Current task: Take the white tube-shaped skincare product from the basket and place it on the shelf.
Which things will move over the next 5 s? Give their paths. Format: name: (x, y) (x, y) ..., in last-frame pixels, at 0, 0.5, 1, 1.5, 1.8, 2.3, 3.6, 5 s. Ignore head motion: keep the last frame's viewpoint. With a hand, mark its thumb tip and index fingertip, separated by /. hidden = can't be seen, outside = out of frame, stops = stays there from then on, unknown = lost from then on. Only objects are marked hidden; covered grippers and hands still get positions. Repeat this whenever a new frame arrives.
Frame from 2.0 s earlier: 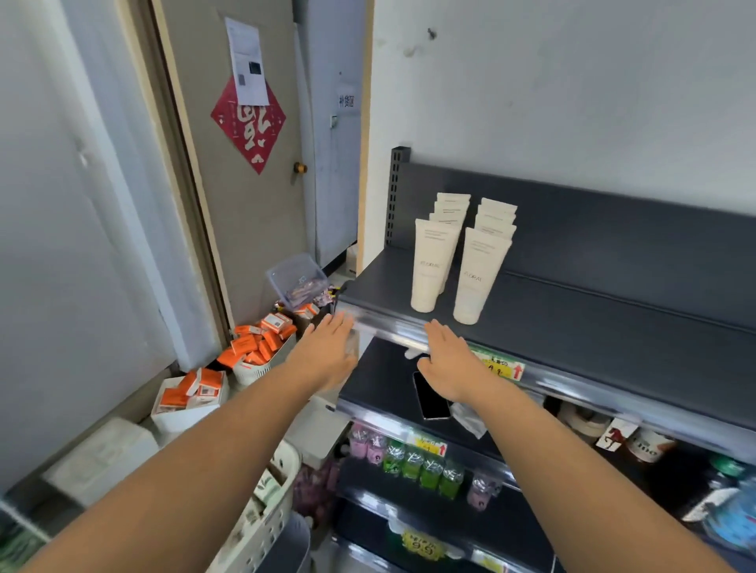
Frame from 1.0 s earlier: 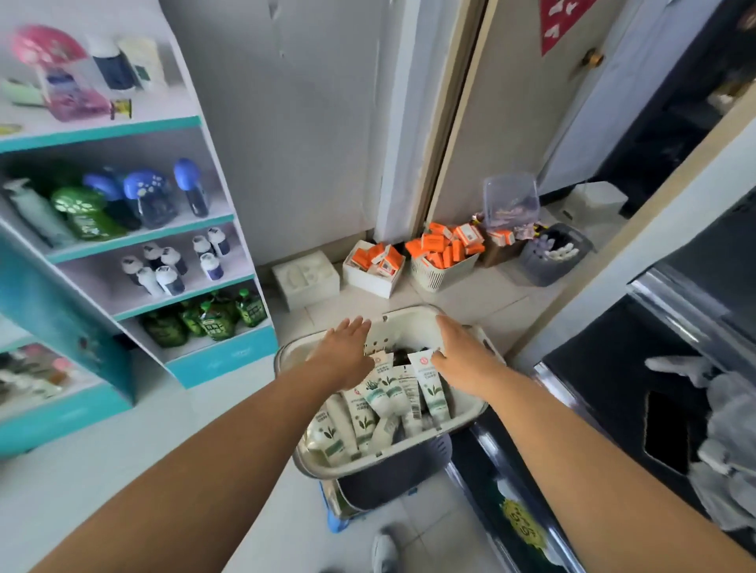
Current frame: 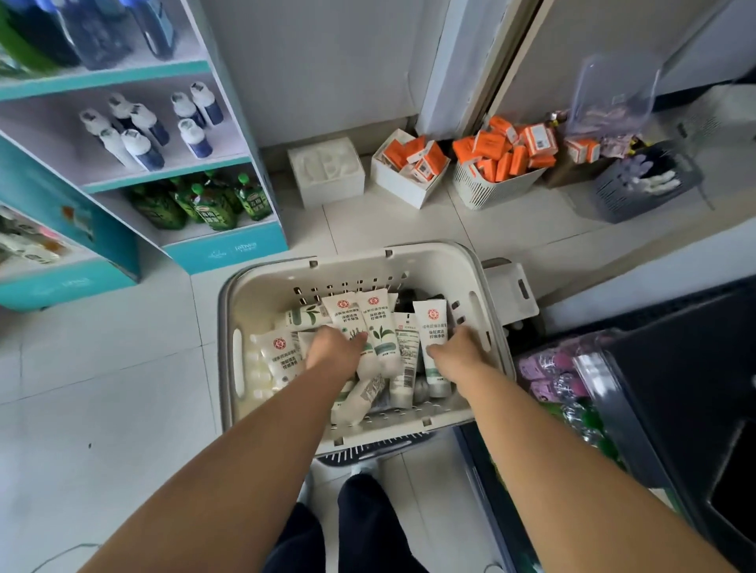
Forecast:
white tube with red logo and aloe print: (351, 330) (359, 330) (406, 307) outside hidden hidden hidden hidden
white tube with red logo and green leaves: (433, 344) (424, 347) (505, 324) outside hidden hidden hidden hidden
left hand: (364, 333)/(348, 347) (367, 343)/(349, 330) (412, 329)/(403, 281) outside unknown
right hand: (431, 347)/(444, 339) (420, 350)/(429, 341) (480, 326)/(501, 308) outside unknown

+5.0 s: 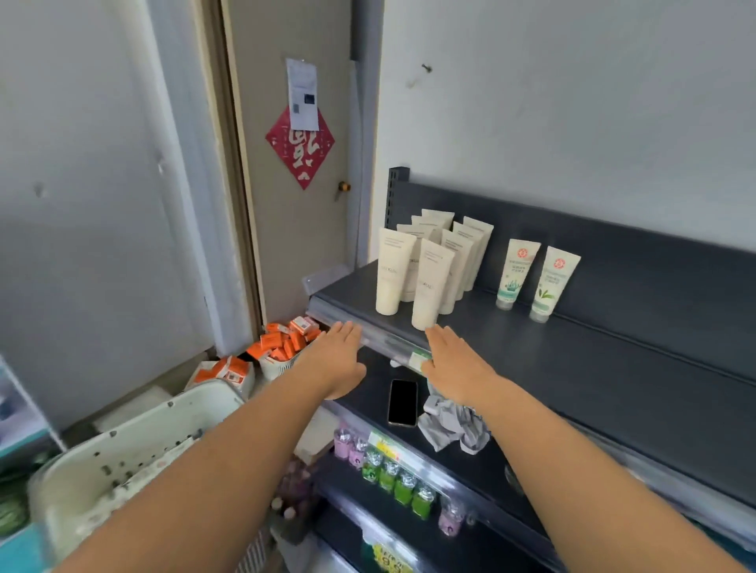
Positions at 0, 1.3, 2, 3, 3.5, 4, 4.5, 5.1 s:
white tube with red logo and green leaves: (128, 492) (128, 492) (132, 494) (133, 432) (209, 339) (331, 310) (475, 305) (496, 293)
white tube with red logo and green leaves: hidden (153, 452) (165, 453) (168, 415) (232, 331) (354, 307) (511, 305) (531, 309)
left hand: (360, 358)/(358, 318) (100, 446)/(89, 416) (133, 504)/(131, 500) (134, 427)/(133, 422) (214, 331)/(220, 320) (334, 299)/(341, 288) (474, 294)/(480, 277) (494, 288)/(494, 276)
right hand: (427, 356)/(429, 326) (169, 403)/(171, 377) (179, 468)/(181, 461) (180, 447)/(182, 425) (238, 369)/(243, 333) (355, 345)/(359, 306) (495, 337)/(504, 297) (517, 335)/(533, 315)

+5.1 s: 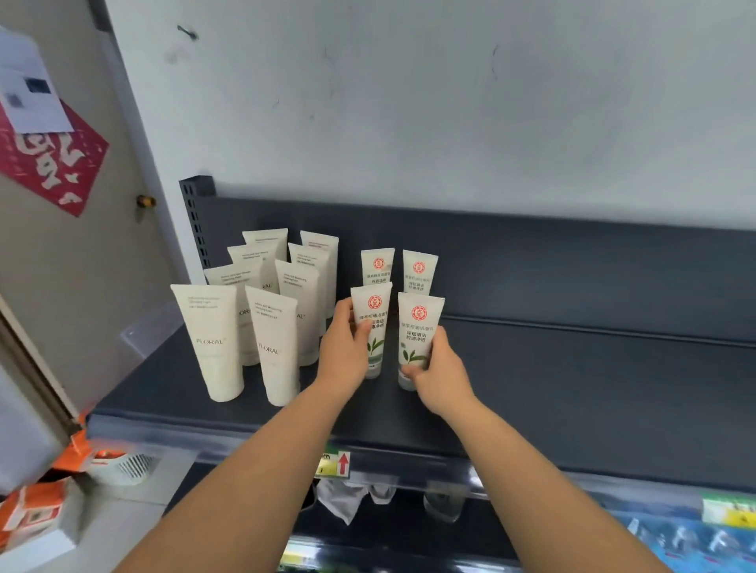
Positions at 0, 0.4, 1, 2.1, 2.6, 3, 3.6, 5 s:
white tube with red logo and green leaves: (371, 327) (373, 309) (375, 296) stops
white tube with red logo and green leaves: (416, 339) (416, 315) (416, 299) stops
left hand: (366, 319)/(362, 303) (367, 303)/(362, 288) (372, 363)/(358, 333) outside outside outside outside outside
right hand: (407, 366)/(417, 337) (409, 341)/(418, 318) (426, 365)/(426, 344) outside/(40, 504) outside outside outside outside

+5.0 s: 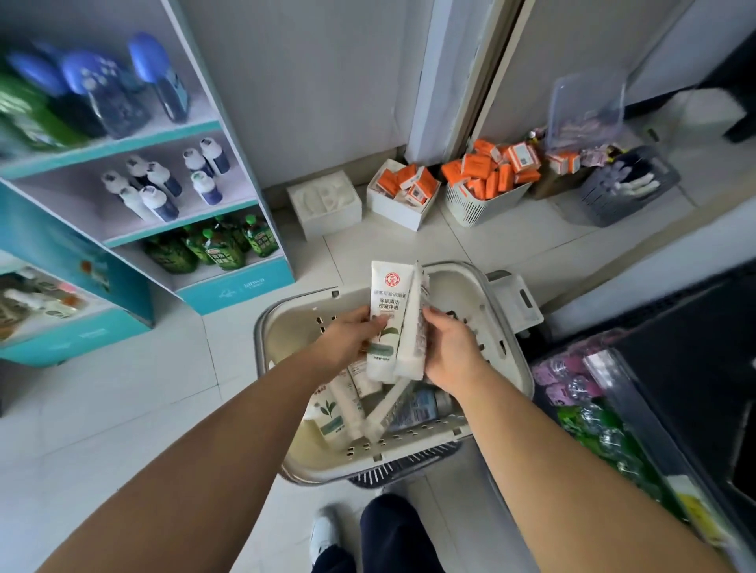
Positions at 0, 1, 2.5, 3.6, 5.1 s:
white tube with red logo and green leaves: (387, 320) (747, 483) outside outside outside
white tube with red logo and green leaves: (413, 323) outside outside outside outside
left hand: (388, 320)/(395, 316) (734, 465)/outside unknown
right hand: (418, 310)/(402, 303) outside unknown

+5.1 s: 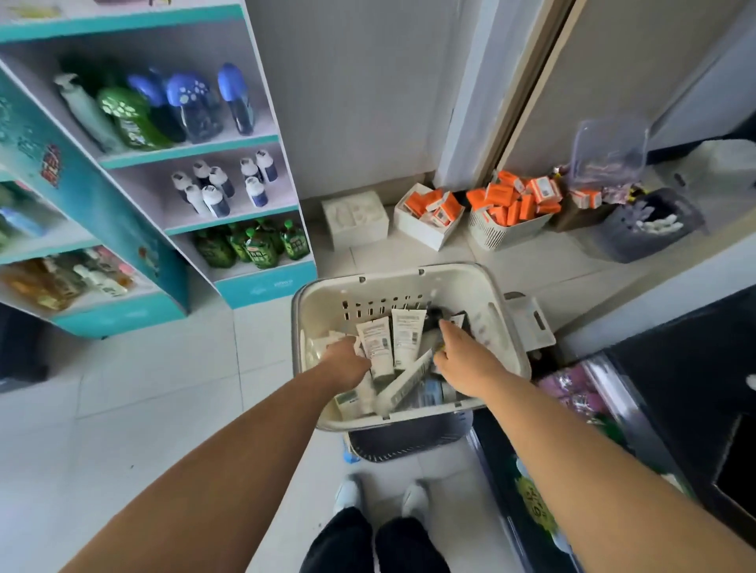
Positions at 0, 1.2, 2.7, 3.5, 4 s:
white tube with red logo and green leaves: (343, 390) (350, 355) (725, 348) hidden hidden
white tube with red logo and green leaves: (404, 383) (401, 370) (754, 369) hidden outside
left hand: (365, 360)/(361, 344) (352, 374)/(330, 337) (710, 312)/(745, 284) unknown
right hand: (437, 350)/(442, 321) (408, 374)/(414, 345) outside unknown

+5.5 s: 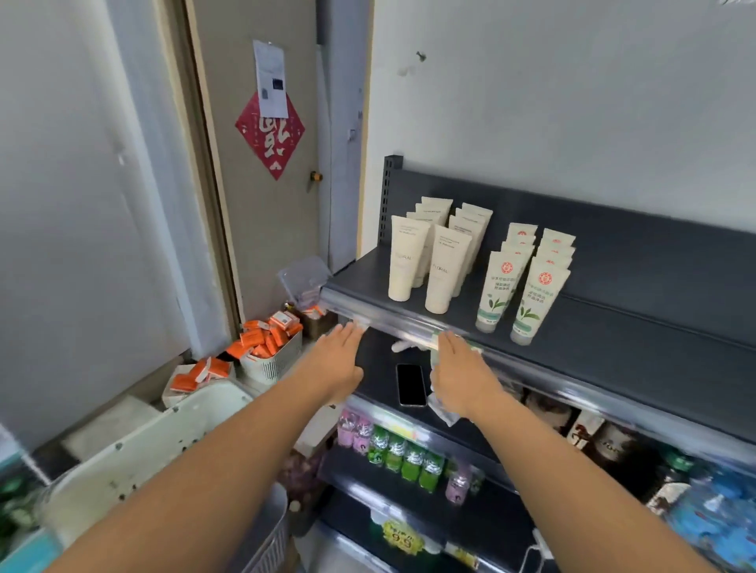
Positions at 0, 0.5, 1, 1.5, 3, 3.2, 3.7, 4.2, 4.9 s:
plain white tube with small print: hidden hidden (126, 543) (126, 543) (138, 543) (144, 541) (149, 460) (232, 365) (521, 363)
plain white tube with small print: hidden hidden (159, 525) (159, 525) (160, 528) (163, 527) (174, 439) (257, 355) (574, 379)
left hand: (357, 362)/(358, 318) (170, 412)/(171, 364) (101, 446)/(90, 408) (117, 511)/(103, 477) (131, 552)/(118, 554) (149, 537)/(133, 545) (148, 464)/(150, 454) (235, 352)/(247, 354) (540, 367)/(511, 331)
right hand: (433, 365)/(443, 330) (268, 382)/(275, 341) (196, 392)/(195, 362) (203, 435)/(196, 413) (162, 543)/(177, 527) (167, 537)/(178, 521) (187, 454)/(185, 444) (274, 366)/(267, 356) (555, 380)/(563, 358)

